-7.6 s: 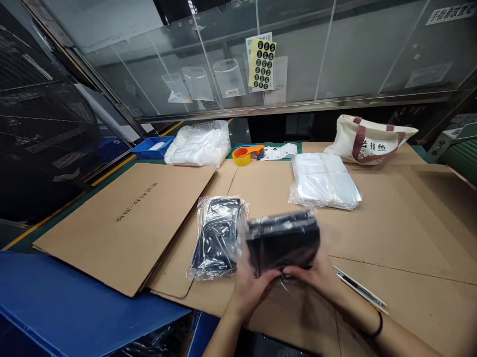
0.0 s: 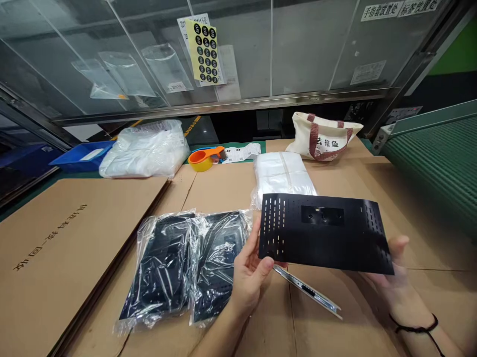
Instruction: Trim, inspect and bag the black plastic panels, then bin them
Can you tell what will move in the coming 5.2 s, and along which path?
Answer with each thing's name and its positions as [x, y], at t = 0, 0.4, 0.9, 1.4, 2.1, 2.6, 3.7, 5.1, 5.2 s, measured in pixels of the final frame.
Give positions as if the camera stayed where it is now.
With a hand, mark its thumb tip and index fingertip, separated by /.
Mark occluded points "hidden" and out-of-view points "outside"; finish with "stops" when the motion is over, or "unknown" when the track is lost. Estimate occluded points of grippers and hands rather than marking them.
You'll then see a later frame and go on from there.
black vented plastic panel: [324, 233] [309, 235] [297, 234] [306, 236] [306, 235] [304, 242] [345, 205] [323, 215] [321, 215]
left hand: [271, 257]/[257, 220] [254, 242]/[248, 218] [250, 241]/[243, 218] [263, 248]/[247, 222] [265, 251]/[242, 223] [277, 270]/[243, 227] [282, 198]/[286, 210] [275, 190]/[278, 192] [276, 187]/[278, 188]
right hand: [399, 232]/[351, 230] [379, 248]/[334, 234] [348, 245]/[328, 236] [329, 241]/[358, 214] [332, 243]/[357, 211] [330, 241]/[332, 221] [360, 235]/[353, 230] [347, 241]/[341, 242] [346, 242]/[340, 245]

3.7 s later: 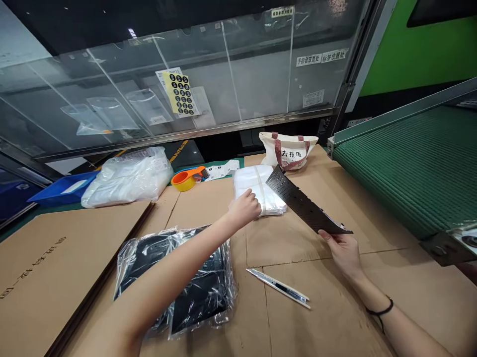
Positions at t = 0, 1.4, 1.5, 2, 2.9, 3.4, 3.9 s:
black vented plastic panel: [306, 205] [291, 217] [289, 217] [293, 213] [285, 250] [282, 243] [277, 231]
clear plastic bag: [259, 188] [258, 191] [257, 191] [257, 190] [261, 205] [269, 217] [276, 228]
left hand: [255, 206]/[258, 216] [250, 200]/[252, 201] [250, 197]/[251, 198] [248, 194]/[247, 189] [259, 211]/[260, 208] [274, 237]/[284, 217] [297, 277]/[311, 253]
right hand: [318, 230]/[315, 226] [311, 237]/[308, 239] [310, 238]/[308, 242] [309, 234]/[307, 234] [303, 276]/[302, 275] [291, 285]/[293, 282] [285, 280]/[281, 288]

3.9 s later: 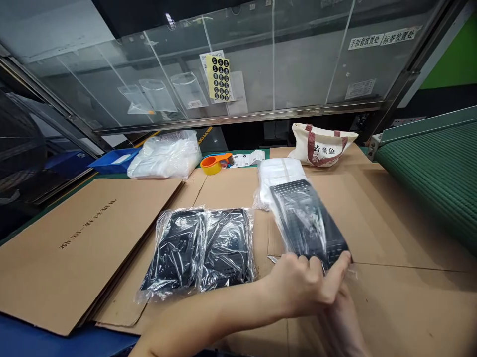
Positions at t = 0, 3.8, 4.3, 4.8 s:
black vented plastic panel: [308, 223] hidden hidden [173, 242]
black vented plastic panel: hidden hidden outside [334, 223]
clear plastic bag: [306, 220] hidden hidden [172, 249]

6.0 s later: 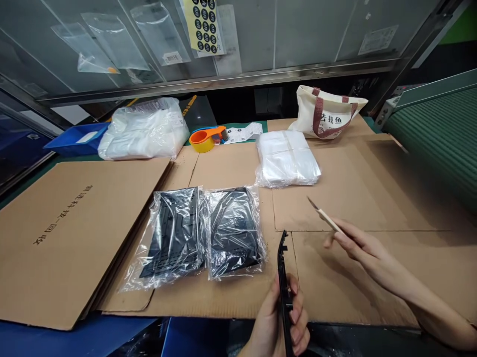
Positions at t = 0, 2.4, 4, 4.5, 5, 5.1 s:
black vented plastic panel: [284, 293] [287, 308] [287, 310] [273, 291] [295, 257] [296, 256]
silver utility knife: [328, 219] [317, 276] hidden [344, 241] hidden hidden
left hand: [277, 272]/[295, 290] [276, 285]/[295, 310] [276, 290]/[298, 314] [257, 277]/[261, 268] [279, 265]/[274, 248] [280, 267]/[279, 252]
right hand: [335, 233]/[318, 224] [368, 294]/[324, 263] unknown

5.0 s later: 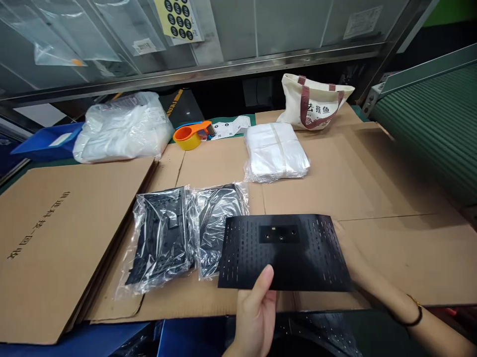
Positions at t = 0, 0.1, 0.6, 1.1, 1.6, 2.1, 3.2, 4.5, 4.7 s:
black vented plastic panel: [283, 252] [283, 251] [314, 247] [315, 249] [318, 251] [321, 247] [299, 246] [290, 234] [293, 232]
left hand: [266, 261]/[263, 245] [267, 264]/[267, 249] [264, 264]/[265, 254] [250, 250]/[267, 251] [243, 254]/[254, 254] [241, 243]/[257, 247] [236, 242]/[228, 221] [246, 257]/[215, 229] [248, 257]/[217, 229]
right hand: [317, 234]/[307, 233] [322, 231]/[310, 235] [359, 226]/[348, 229] [358, 224]/[348, 231] [357, 223]/[354, 225] [365, 217]/[354, 220] [361, 229]/[338, 236] [327, 248]/[364, 199] [327, 245]/[360, 198]

